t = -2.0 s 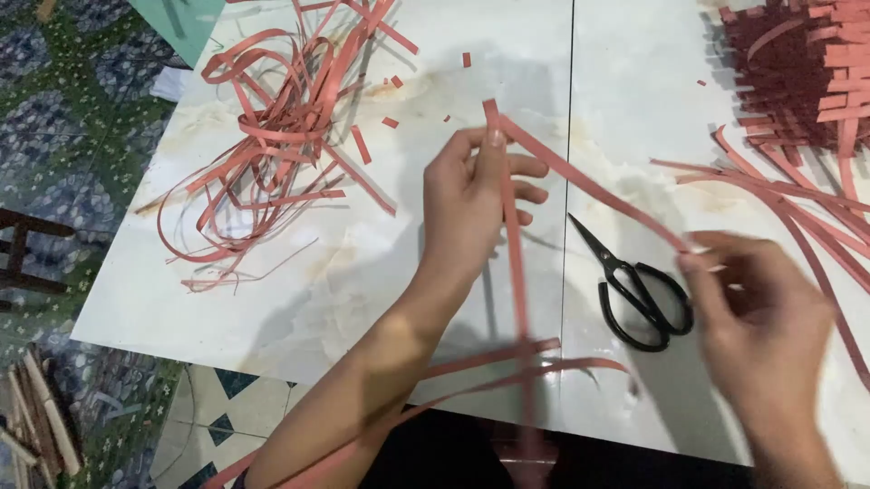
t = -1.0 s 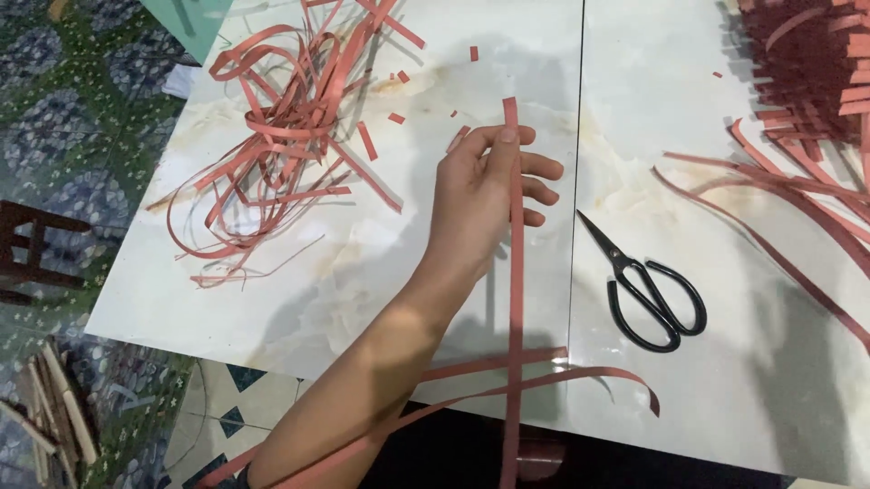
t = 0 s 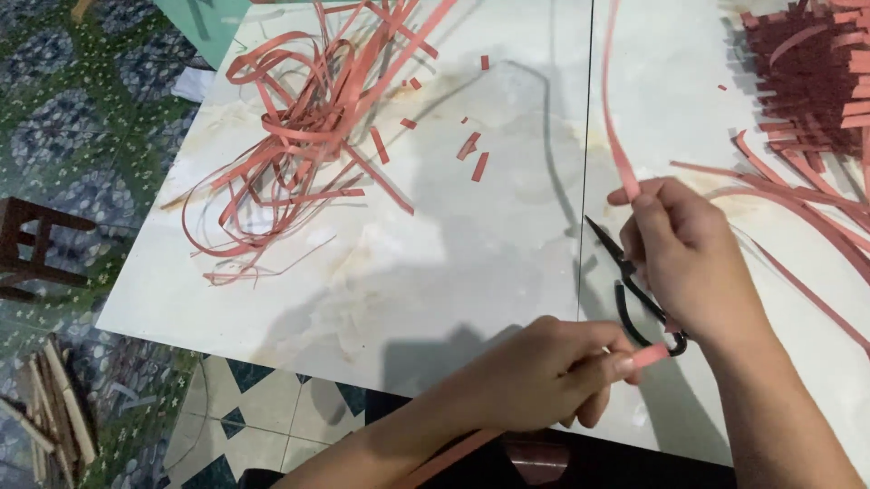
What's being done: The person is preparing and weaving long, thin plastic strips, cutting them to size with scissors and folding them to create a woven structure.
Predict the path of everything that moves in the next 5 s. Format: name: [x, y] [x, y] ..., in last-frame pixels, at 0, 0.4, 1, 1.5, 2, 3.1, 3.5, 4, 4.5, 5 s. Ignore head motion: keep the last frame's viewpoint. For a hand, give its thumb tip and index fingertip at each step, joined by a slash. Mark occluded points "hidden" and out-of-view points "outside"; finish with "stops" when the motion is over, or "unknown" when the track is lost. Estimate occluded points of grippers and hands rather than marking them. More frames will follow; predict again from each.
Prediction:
short red plastic strip: [476, 439] [448, 435] [488, 296] [473, 245] [493, 276] [447, 383] [469, 334] [488, 285] [503, 289] [517, 278]
long red plastic strip: [612, 41] [502, 66] [375, 213] [304, 218] [295, 206] [494, 157] [483, 129] [514, 124] [469, 141] [483, 130]
left hand: [621, 359]/[629, 388] [520, 293]/[529, 324] [482, 306]/[478, 312] [463, 254]/[466, 251] [492, 290]/[492, 295] [426, 250]/[451, 263] [416, 223]/[429, 194] [426, 185]/[427, 166] [495, 245]/[517, 285] [493, 205]/[517, 233]
right hand: [640, 191]/[611, 209] [604, 259]/[585, 272] [616, 137]/[612, 143] [537, 175]/[514, 161] [647, 102]/[611, 75] [538, 329]/[534, 335] [524, 347]/[494, 334] [525, 362]/[503, 360] [545, 365]/[516, 370] [564, 381]/[559, 417]

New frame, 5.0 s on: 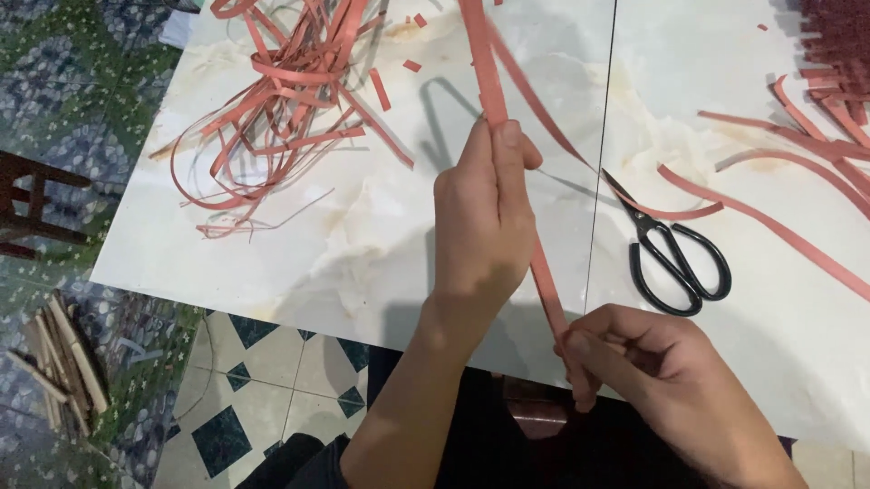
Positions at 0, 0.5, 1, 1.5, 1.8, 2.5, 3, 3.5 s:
short red plastic strip: [527, 224] [536, 220] [539, 217] [545, 223] [544, 226] [554, 234] stops
long red plastic strip: [496, 41] [500, 40] [502, 34] [508, 18] [503, 18] [523, 2] [531, 1] outside
left hand: [505, 135]/[530, 172] [516, 129]/[554, 153] [520, 139]/[550, 162] [528, 138]/[560, 165] [528, 143]/[556, 169] [536, 129]/[556, 181] [537, 125]/[565, 171] [529, 128]/[560, 171]
right hand: [572, 335]/[565, 372] [598, 345]/[570, 365] [590, 362]/[584, 372] [585, 363]/[578, 373] [585, 368]/[569, 371] [589, 384]/[582, 392] [591, 384]/[580, 391] [588, 383]/[576, 386]

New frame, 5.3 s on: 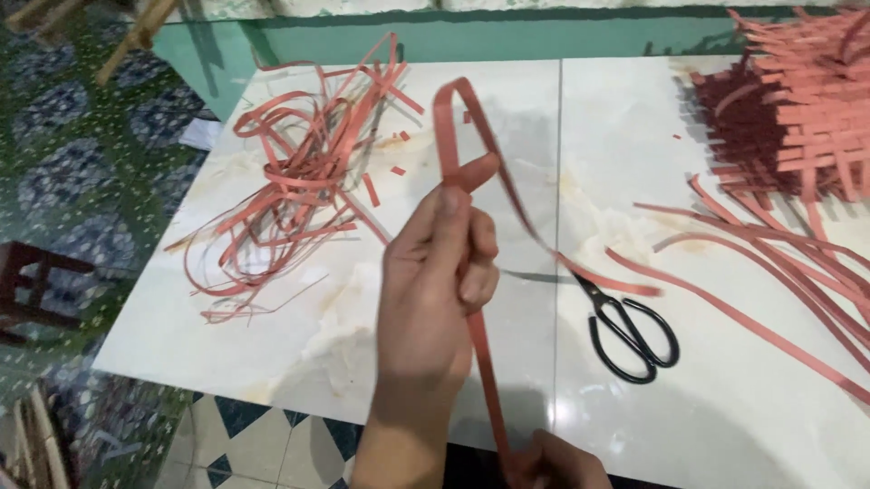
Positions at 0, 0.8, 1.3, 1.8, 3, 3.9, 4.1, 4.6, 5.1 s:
black scissors: [620, 319] [620, 319] [603, 325] [660, 443] [617, 437] [589, 342] [564, 365] stops
short red plastic strip: [478, 333] [387, 372] [402, 400] [398, 400] [420, 407] [486, 407] [520, 406] [530, 412] [440, 370]
long red plastic strip: [476, 109] [503, 209] [482, 261] [499, 265] [491, 302] [462, 288] stops
short red plastic strip: hidden hidden hidden hidden hidden hidden [533, 420] [642, 377] [705, 277]
left hand: [455, 198]/[497, 169] [534, 315]/[556, 296] [545, 351]/[534, 368] [552, 357]/[546, 367] [581, 395]/[561, 408] [565, 371]/[545, 368] [436, 298]/[470, 302] [498, 346]/[531, 382] [423, 295]/[451, 328]
right hand: [503, 473]/[521, 488] [707, 316]/[712, 283] [614, 354]/[637, 354] [648, 477]/[624, 456] [604, 467]/outside [588, 395]/[573, 347] outside/[544, 448] [641, 394]/[618, 400] [722, 284]/[717, 272]

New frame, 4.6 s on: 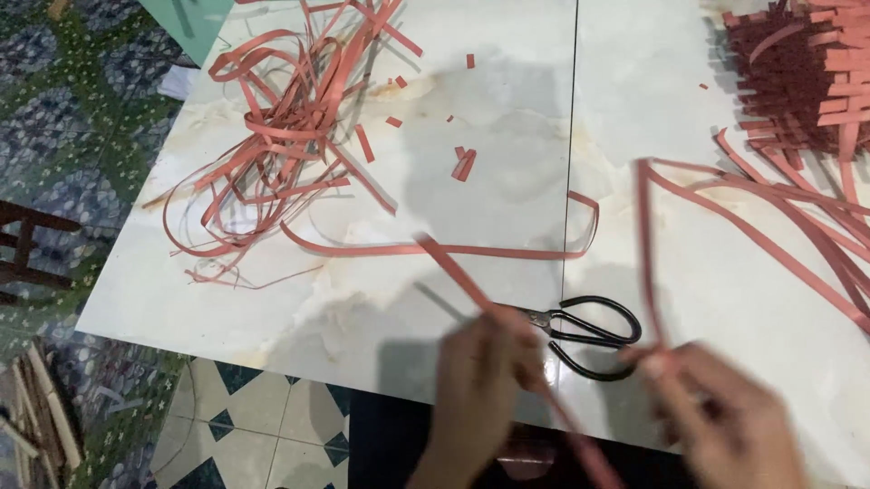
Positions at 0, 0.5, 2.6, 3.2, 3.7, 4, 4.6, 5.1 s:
short red plastic strip: [537, 380] [440, 335] [815, 331] [673, 346] [577, 337] [653, 297] [671, 304] [677, 280]
long red plastic strip: [462, 250] [462, 250] [463, 254] [507, 196] [512, 202] [631, 208] [614, 220] [660, 231]
short red plastic strip: [661, 346] [731, 238] [740, 218] stops
left hand: [505, 311]/[537, 349] [422, 255]/[452, 291] [481, 274]/[503, 236] [493, 228]/[495, 232] [523, 229]/[522, 239] [619, 391]/[602, 410] [610, 405]/[614, 397] [639, 453]/[645, 427]
right hand: [651, 361]/[625, 366] [741, 246]/[738, 234] [805, 371]/[793, 366] [666, 362]/[657, 379] [559, 356]/[566, 377] [615, 313]/[629, 360] [669, 319]/[639, 319] [676, 291]/[659, 279]

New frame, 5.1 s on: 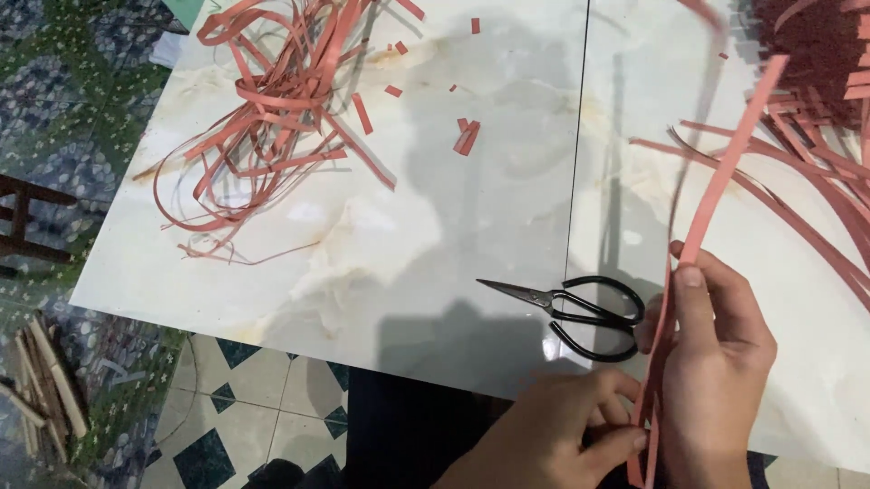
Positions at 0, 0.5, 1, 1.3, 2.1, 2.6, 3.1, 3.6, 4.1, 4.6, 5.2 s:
short red plastic strip: [688, 258] [688, 260] [675, 257] [693, 248] [690, 241] [695, 243] [684, 242] [687, 250] [633, 279] [522, 359] [480, 386]
long red plastic strip: [676, 204] [715, 189] [683, 198] [708, 170] [703, 173] [702, 179] [690, 178] [695, 177] [645, 161] [489, 254] [425, 261]
left hand: [639, 437]/[646, 411] [650, 420]/[631, 426] [673, 477]/[657, 475] [683, 481]/[630, 473] [676, 467]/outside [679, 466]/outside [674, 462]/outside [663, 446]/[606, 434] [473, 285]/[439, 231] [489, 296]/[522, 280] [411, 272]/[458, 263]
right hand: [686, 271]/[668, 258] [687, 274]/[714, 247] [680, 256]/[696, 234] [696, 253]/[724, 230] [694, 246]/[718, 229] [698, 248]/[719, 231] [688, 245]/[715, 233] [685, 255]/[721, 241] [631, 288]/[660, 270] [533, 384]/[554, 344] [498, 411]/[502, 417]

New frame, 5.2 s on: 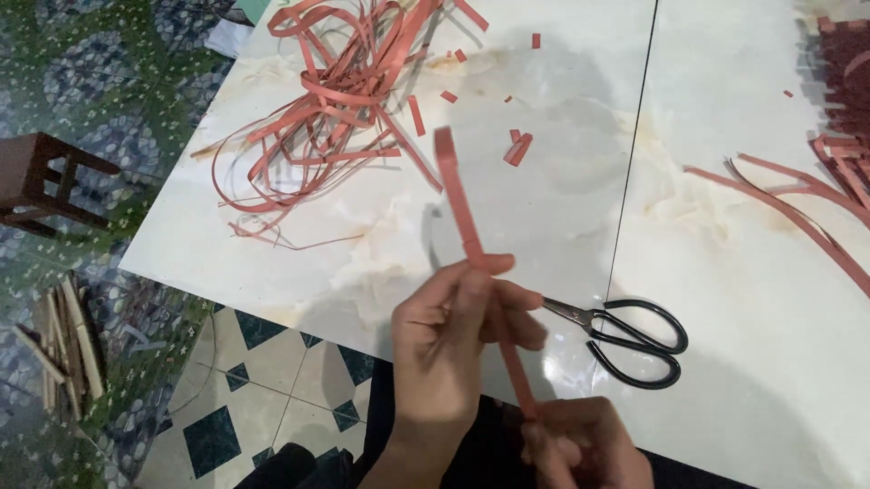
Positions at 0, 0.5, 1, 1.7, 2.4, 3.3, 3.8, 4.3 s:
black scissors: [609, 331] [609, 331] [613, 325] [674, 400] [664, 396] [654, 400] [647, 393] [645, 381]
short red plastic strip: [523, 394] [530, 329] [404, 389] [400, 391] [425, 371] [423, 370] [440, 352] [439, 348]
long red plastic strip: [478, 265] [558, 300] [606, 343] [608, 319] [626, 342] [624, 346] [623, 329] [625, 324]
left hand: [478, 274]/[520, 270] [525, 335]/[560, 356] [588, 346]/[593, 377] [597, 322]/[610, 350] [615, 344]/[623, 376] [617, 347]/[620, 377] [623, 334]/[576, 367] [623, 324]/[614, 358]
right hand: [531, 423]/[535, 429] [545, 409]/[534, 382] [623, 354]/[642, 333] [693, 458]/[663, 443] [689, 454]/[668, 445] [669, 452]/[647, 445] [637, 407]/[656, 432] [631, 387]/[648, 421]

